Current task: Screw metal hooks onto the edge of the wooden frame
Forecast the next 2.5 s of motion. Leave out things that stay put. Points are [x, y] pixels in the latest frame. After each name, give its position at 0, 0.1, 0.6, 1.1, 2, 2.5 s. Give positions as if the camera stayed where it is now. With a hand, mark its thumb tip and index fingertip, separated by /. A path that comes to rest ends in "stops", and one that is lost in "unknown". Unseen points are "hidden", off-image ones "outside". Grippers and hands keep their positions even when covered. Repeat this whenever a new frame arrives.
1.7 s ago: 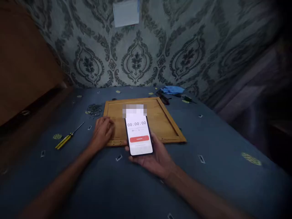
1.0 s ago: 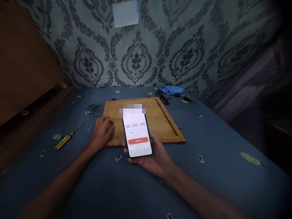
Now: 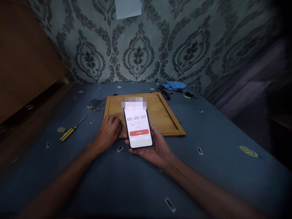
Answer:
smartphone with timer screen: [138, 125] [138, 124] [142, 121] [204, 116] [205, 121] [207, 121]
right hand: [144, 123]/[129, 126] [144, 122]/[129, 126] [150, 119]/[133, 122] [219, 115]/[199, 116] [202, 134]/[218, 120] [207, 131]/[220, 123]

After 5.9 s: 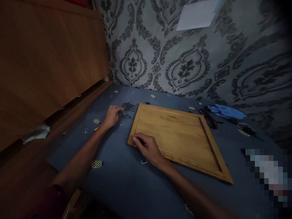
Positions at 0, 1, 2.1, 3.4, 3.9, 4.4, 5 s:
silver metal hook: hidden [125, 119] [137, 135] [139, 134] stops
left hand: [117, 111]/[123, 113] [122, 122]/[121, 120] [139, 129]/[139, 127] [124, 112]/[129, 112] [116, 116]/[126, 116] [121, 105]/[124, 106] [124, 106]/[123, 103]
right hand: [133, 137]/[130, 142] [133, 136]/[131, 138] [134, 138]/[131, 138] [137, 135]/[132, 137] [138, 134]/[132, 137] stops

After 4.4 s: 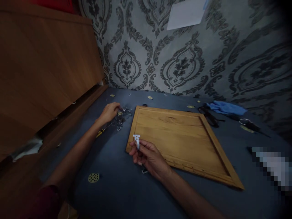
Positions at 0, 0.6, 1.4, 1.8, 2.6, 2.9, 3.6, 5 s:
silver metal hook: [137, 141] [138, 141] [137, 141] [138, 141] [137, 142] [137, 142] [136, 138] [129, 127]
silver metal hook: hidden hidden hidden [125, 117] [122, 134] [124, 134] [130, 137] [123, 127]
right hand: [136, 143]/[131, 145] [137, 143]/[131, 145] [136, 144]/[131, 146] [136, 144]/[131, 146] [134, 145]/[130, 146] [134, 145]/[130, 146] [134, 141]/[129, 140] [125, 130]/[123, 131]

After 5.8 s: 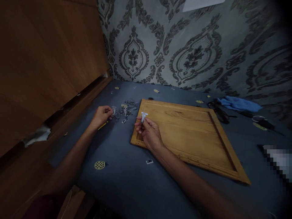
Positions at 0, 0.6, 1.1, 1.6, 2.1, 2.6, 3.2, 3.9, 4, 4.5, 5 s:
yellow-handled screwdriver: [105, 124] [104, 127] [103, 129] [107, 134] [135, 143] [161, 137] [162, 124] stops
silver metal hook: [144, 117] [143, 117] [132, 122] [121, 142] [120, 143] [119, 144] [122, 142] [139, 149] [138, 149] [139, 147] [139, 147]
silver metal hook: [114, 111] [117, 115] [119, 114] stops
left hand: [116, 112]/[112, 114] [117, 120]/[116, 118] [108, 124]/[107, 122] [112, 128]/[108, 123] [130, 130]/[126, 131] [124, 149]/[118, 142] [126, 148]/[127, 139] [133, 141]/[136, 131] [118, 98]/[120, 98] [148, 154]/[146, 141] [142, 157]/[142, 143]
right hand: [140, 117]/[137, 119] [140, 117]/[137, 119] [128, 124]/[131, 131] [123, 143]/[119, 139] [133, 149]/[123, 143] [169, 140]/[166, 137] [166, 138]/[164, 131] [138, 156]/[134, 155] [137, 156]/[134, 156] [139, 154]/[135, 155] [139, 152]/[137, 159]

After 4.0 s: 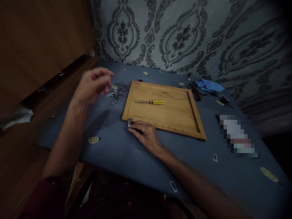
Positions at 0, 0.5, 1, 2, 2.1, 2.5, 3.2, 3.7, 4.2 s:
left hand: [110, 73]/[112, 74] [139, 125]/[137, 116] [133, 129]/[133, 119] [131, 128]/[133, 118] [130, 128]/[132, 118] [130, 128]/[131, 118] [130, 127]/[130, 119] [129, 126]/[131, 117] [130, 126]/[132, 117]
right hand: [129, 129]/[127, 129] [130, 126]/[127, 128] [131, 124]/[129, 131] [137, 126]/[133, 119] [136, 127]/[131, 120] [134, 127]/[129, 121] [135, 127]/[130, 122] stops

